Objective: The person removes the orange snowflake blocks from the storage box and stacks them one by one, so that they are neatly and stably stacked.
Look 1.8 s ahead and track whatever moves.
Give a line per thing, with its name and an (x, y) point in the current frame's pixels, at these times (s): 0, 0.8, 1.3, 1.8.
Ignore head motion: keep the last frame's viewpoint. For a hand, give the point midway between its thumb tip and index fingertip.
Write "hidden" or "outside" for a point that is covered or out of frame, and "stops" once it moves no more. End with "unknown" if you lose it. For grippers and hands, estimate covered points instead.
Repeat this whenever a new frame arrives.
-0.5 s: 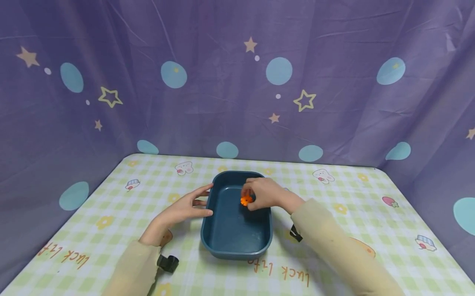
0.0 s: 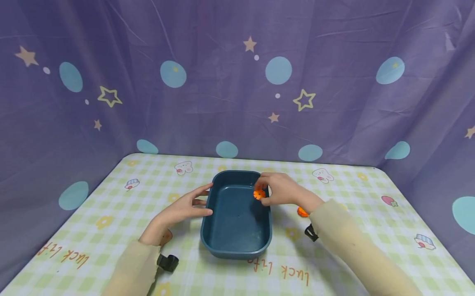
orange snowflake block: (259, 194) (287, 194) (301, 204) hidden
right hand: (253, 196) (281, 196) (293, 205) unknown

